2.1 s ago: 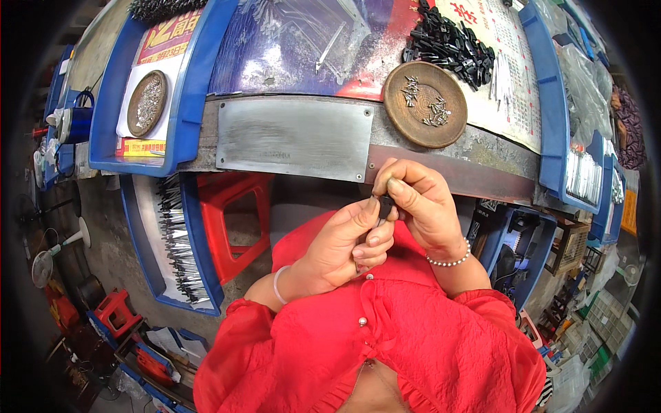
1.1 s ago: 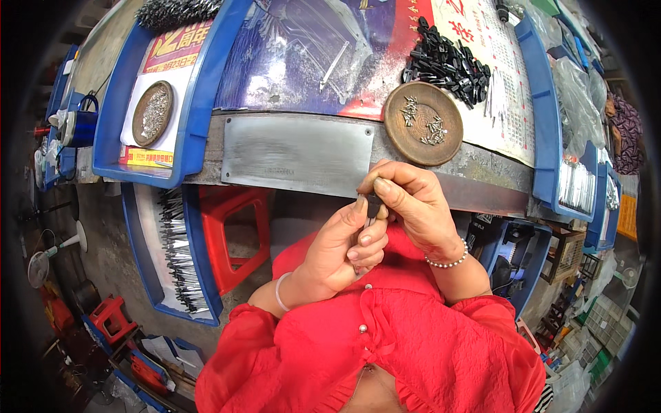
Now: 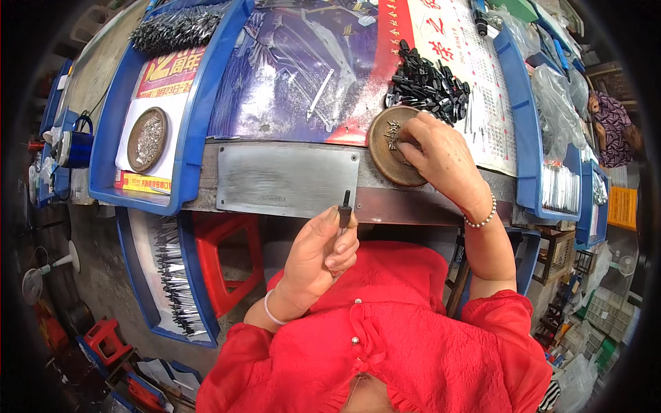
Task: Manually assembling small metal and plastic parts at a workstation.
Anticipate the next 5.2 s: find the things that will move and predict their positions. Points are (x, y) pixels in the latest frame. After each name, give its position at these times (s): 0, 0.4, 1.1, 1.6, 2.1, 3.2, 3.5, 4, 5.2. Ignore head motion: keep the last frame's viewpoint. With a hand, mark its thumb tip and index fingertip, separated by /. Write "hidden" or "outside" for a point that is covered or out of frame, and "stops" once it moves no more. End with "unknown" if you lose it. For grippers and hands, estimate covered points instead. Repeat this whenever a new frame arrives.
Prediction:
metal drawing compass with black plastic head: (344, 220) (351, 222) (358, 220) (360, 223) (365, 221) (380, 227) (376, 236) (377, 235) (374, 228)
left hand: (329, 211)/(350, 223) (337, 213)/(355, 226) (345, 213)/(366, 224) (346, 214)/(364, 214) (352, 219)/(365, 218) (364, 227)/(387, 225) (363, 226)/(382, 238) (366, 225)/(384, 238) (359, 217)/(377, 227)
right hand: (410, 144)/(414, 140) (410, 139)/(414, 135) (405, 204)/(402, 198) (385, 223)/(379, 210) (377, 224)/(381, 202) (386, 218)/(387, 219) (428, 150)/(426, 142) (420, 143)/(421, 139) (386, 237)/(389, 226)

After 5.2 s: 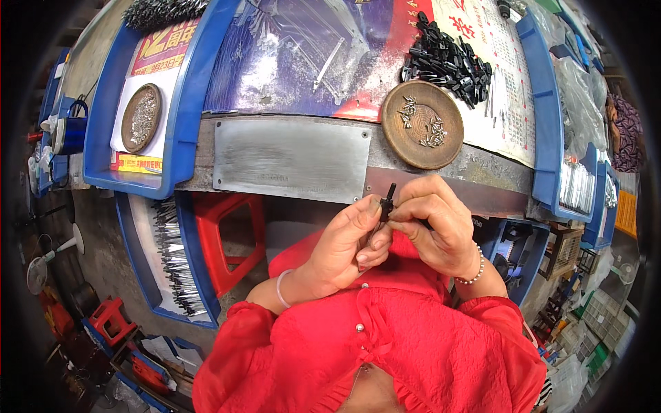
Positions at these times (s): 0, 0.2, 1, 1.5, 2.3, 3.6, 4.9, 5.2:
metal drawing compass with black plastic head: (384, 214) (386, 212) (383, 216) (395, 222) (346, 242) hidden hidden hidden
silver metal compass leg: (329, 61) (329, 61) (329, 61) (329, 61) (329, 61) (329, 61) hidden (315, 146)
left hand: (368, 201)/(387, 212) (372, 204)/(384, 219) (368, 217)/(389, 206) (383, 229)/(397, 222) (344, 205)/(370, 186) (287, 158)/(269, 129) (314, 71)/(320, 54) (312, 151)/(315, 121)
right hand: (397, 223)/(401, 213) (392, 221)/(399, 212) (391, 223)/(390, 198) (390, 230)/(386, 223) (391, 226)/(388, 212) outside (455, 184)/(453, 162) (512, 99)/(513, 96)

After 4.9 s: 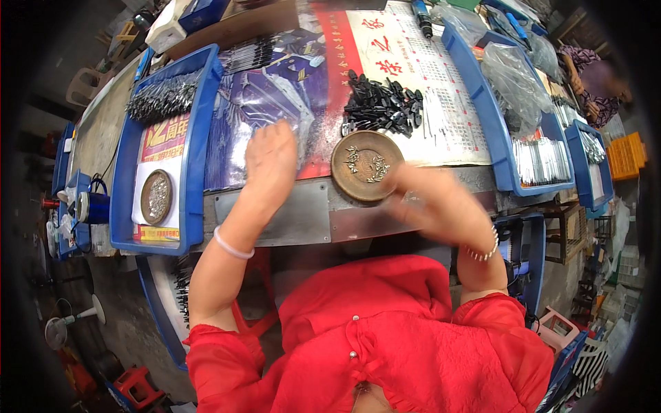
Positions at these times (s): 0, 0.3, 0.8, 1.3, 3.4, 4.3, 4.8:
silver metal compass leg: hidden (284, 202) (327, 267) (347, 266) (335, 264) (329, 255) (333, 253)
silver metal compass leg: hidden hidden hidden hidden (352, 261) (346, 251) (359, 250)
left hand: (281, 145)/(283, 131) (284, 206)/(282, 184) (329, 272)/(335, 258) (350, 277)/(358, 268) (360, 270)/(355, 275) (351, 256)/(349, 266) (345, 254)/(355, 265)
right hand: (398, 203)/(391, 186) (453, 112)/(455, 108) (445, 92)/(445, 84) (439, 90)/(440, 83) (357, 252)/(351, 255) (367, 302)/(351, 292) (368, 288)/(357, 280)

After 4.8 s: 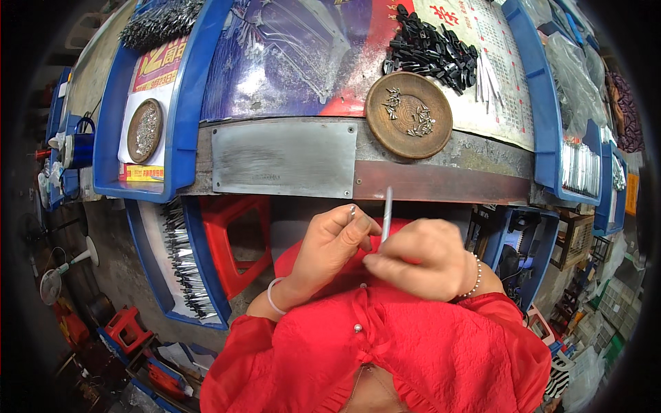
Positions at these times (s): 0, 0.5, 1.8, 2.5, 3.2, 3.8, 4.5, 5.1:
silver metal compass leg: (351, 215) (360, 211) (369, 217) (373, 219) (373, 220) (371, 246) (372, 244) (376, 241)
silver metal compass leg: (386, 218) (394, 239) (383, 215) (382, 218) (380, 219) (376, 246) (376, 244) (381, 242)
left hand: (366, 218)/(374, 231) (357, 220)/(364, 212) (371, 229)/(371, 220) (374, 239)/(372, 230) (375, 239)/(370, 233) (375, 230)/(374, 225) (375, 218)/(384, 217) (365, 205)/(386, 216)
right hand: (389, 265)/(380, 257) (402, 224)/(396, 200) (382, 224)/(380, 215) (376, 227)/(381, 218) (374, 230)/(384, 225) (376, 207)/(382, 211) (374, 195)/(382, 204) (382, 199)/(388, 203)

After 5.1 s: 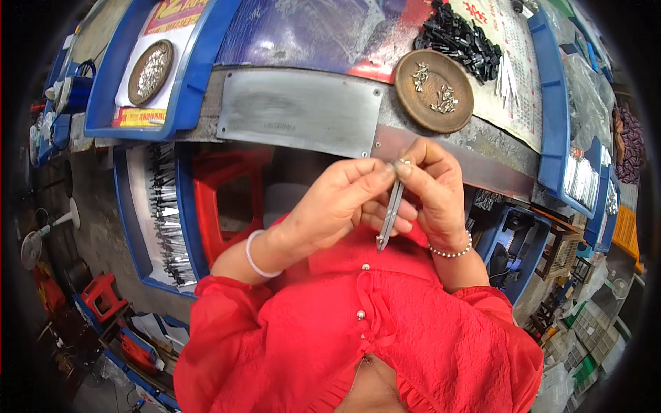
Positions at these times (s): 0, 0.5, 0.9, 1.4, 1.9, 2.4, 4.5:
silver metal compass leg: (389, 209) (373, 201) (380, 208) (375, 204) (379, 208) (375, 202) (381, 205)
silver metal compass leg: (395, 210) (378, 203) (386, 209) (380, 206) (383, 211) (379, 205) (386, 206)
black plastic compass head: hidden hidden hidden hidden hidden outside (390, 185)
left hand: (384, 169)/(401, 184) (371, 176)/(393, 199) (374, 186)/(395, 209) (373, 182)/(389, 204) (377, 190)/(389, 211) (373, 184)/(386, 206) (373, 178)/(394, 197)
right hand: (401, 164)/(406, 170) (388, 304)/(371, 287) (391, 401)/(361, 407) (419, 383)/(378, 407) outside outside/(445, 0) (399, 157)/(386, 170)

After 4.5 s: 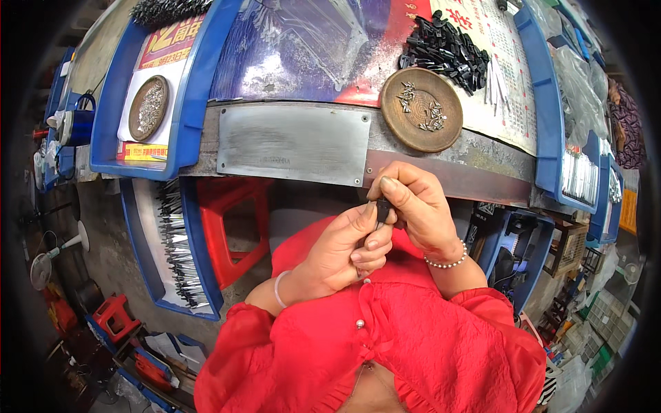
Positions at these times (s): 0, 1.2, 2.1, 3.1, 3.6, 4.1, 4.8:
silver metal compass leg: (376, 228) (363, 217) (367, 216) (373, 202) (404, 162) (364, 153) (364, 198)
silver metal compass leg: (380, 229) (368, 218) (371, 218) (378, 203) (408, 163) (368, 155) (369, 199)
black plastic compass head: (383, 209) (370, 192) (375, 192) (377, 178) (418, 123) (375, 116) (377, 170)
left hand: (367, 203)/(388, 220) (355, 189)/(378, 206) (360, 192)/(384, 203) (363, 181)/(380, 189) (400, 121)/(419, 134) (355, 118)/(384, 128) (359, 167)/(387, 182)
right hand: (390, 181)/(378, 195) (433, 144)/(425, 132) (419, 112)/(425, 108) (395, 195)/(398, 186) (436, 143)/(437, 129) (440, 116)/(438, 107) (426, 110)/(430, 99)

